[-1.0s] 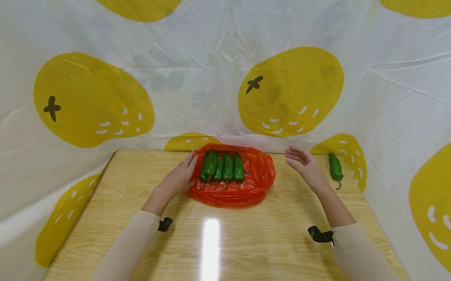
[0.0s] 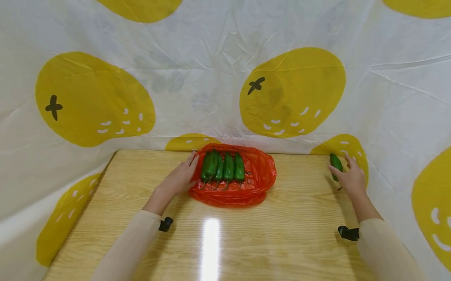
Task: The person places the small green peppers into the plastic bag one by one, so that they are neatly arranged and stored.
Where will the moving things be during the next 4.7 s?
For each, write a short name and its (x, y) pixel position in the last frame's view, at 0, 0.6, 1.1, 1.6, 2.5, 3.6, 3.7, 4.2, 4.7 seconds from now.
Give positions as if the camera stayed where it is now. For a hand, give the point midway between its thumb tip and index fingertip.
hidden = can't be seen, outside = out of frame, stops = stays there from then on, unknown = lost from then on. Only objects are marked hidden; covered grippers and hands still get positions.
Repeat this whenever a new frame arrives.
small green pepper: (336, 166) (336, 165) (337, 168) (338, 168) (338, 164) (314, 158) (313, 157) (305, 153) (289, 150)
right hand: (344, 159) (339, 164) (341, 168) (346, 169) (345, 165) (320, 157) (319, 157) (311, 153) (295, 152)

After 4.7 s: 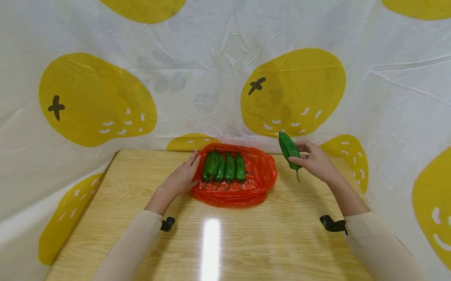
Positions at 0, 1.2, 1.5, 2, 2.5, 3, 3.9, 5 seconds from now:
small green pepper: (290, 151) (245, 158) (238, 161) (232, 162) (228, 162) (226, 162) stops
right hand: (296, 152) (249, 159) (244, 163) (236, 165) (235, 165) (232, 165) (230, 162) (241, 157)

